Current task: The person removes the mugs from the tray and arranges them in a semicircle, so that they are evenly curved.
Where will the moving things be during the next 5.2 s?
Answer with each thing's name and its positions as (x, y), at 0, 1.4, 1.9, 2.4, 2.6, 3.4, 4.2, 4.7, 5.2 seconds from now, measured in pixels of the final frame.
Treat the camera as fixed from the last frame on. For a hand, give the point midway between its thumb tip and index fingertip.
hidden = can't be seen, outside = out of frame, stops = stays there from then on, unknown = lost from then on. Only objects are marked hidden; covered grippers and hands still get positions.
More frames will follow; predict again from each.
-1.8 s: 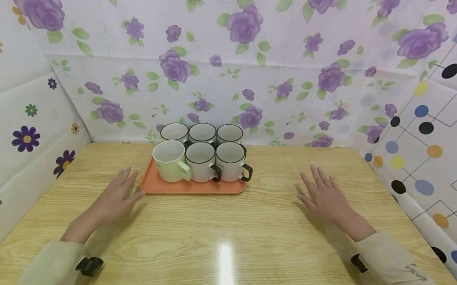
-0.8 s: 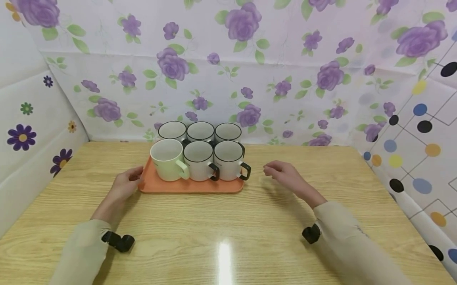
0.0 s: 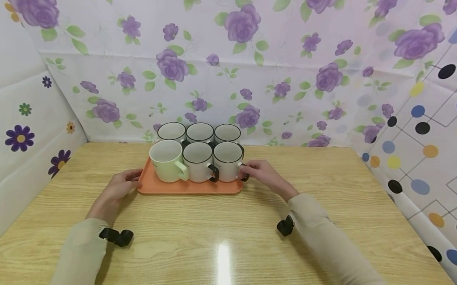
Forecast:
white mug with black rim and handle: (228, 162) (228, 164) (236, 160) (256, 147) (261, 142) (262, 139) (264, 143) stops
right hand: (237, 170) (242, 169) (254, 163) (277, 148) (280, 144) (274, 142) stops

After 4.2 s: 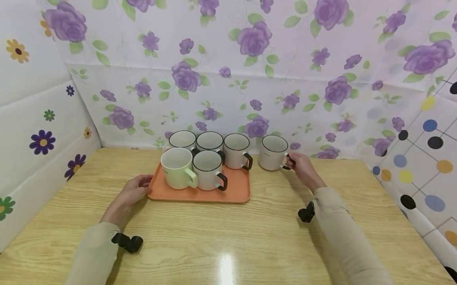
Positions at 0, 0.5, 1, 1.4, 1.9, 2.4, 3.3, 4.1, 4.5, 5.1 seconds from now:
white mug with black rim and handle: (208, 170) (208, 170) (208, 170) (208, 170) (208, 170) (208, 170) (208, 170) (208, 170) (208, 171) (217, 169)
right hand: (285, 155) (284, 155) (281, 155) (286, 152) (286, 142) (252, 156) (217, 174) (216, 176) (220, 175) (234, 171)

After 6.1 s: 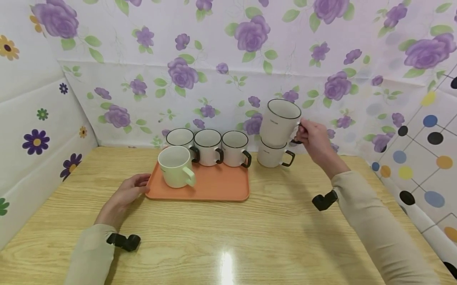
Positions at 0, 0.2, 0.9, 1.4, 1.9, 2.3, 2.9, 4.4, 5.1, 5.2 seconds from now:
white mug with black rim and handle: (280, 122) (293, 121) (308, 136) (303, 147) (301, 155) (298, 156) stops
right hand: (296, 126) (308, 125) (320, 139) (312, 150) (309, 159) (306, 161) (303, 162) (306, 139) (236, 156) (226, 162)

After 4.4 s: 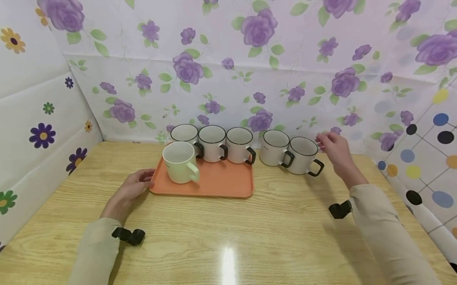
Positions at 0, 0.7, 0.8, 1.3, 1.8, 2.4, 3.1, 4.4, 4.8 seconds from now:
pale green mug: (179, 162) (179, 162) (179, 162) (179, 162) (179, 162) (179, 162) (180, 165) (227, 141) (261, 126)
right hand: (311, 136) (241, 153) (231, 159) (210, 166) (189, 166) (187, 168) (194, 168) (248, 140) (286, 126)

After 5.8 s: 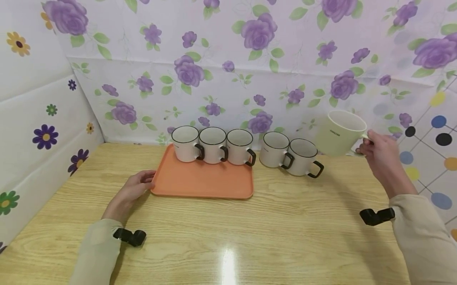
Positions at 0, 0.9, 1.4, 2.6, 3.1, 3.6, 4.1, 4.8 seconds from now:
pale green mug: (340, 133) (340, 154) (334, 167) (326, 172) stops
right hand: (360, 137) (355, 160) (347, 173) (334, 181) (332, 180) (341, 175) (343, 144) (271, 141)

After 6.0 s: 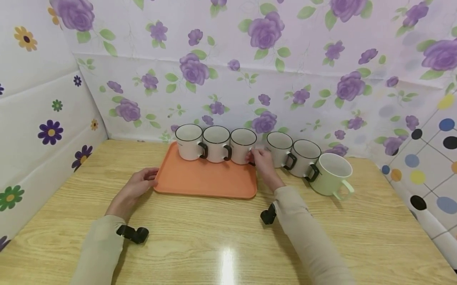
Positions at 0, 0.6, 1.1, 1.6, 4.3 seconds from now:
white mug with black rim and handle: (243, 146) (243, 146) (246, 144) (259, 142) (332, 200)
right hand: (246, 151) (249, 152) (254, 150) (271, 150) (354, 205)

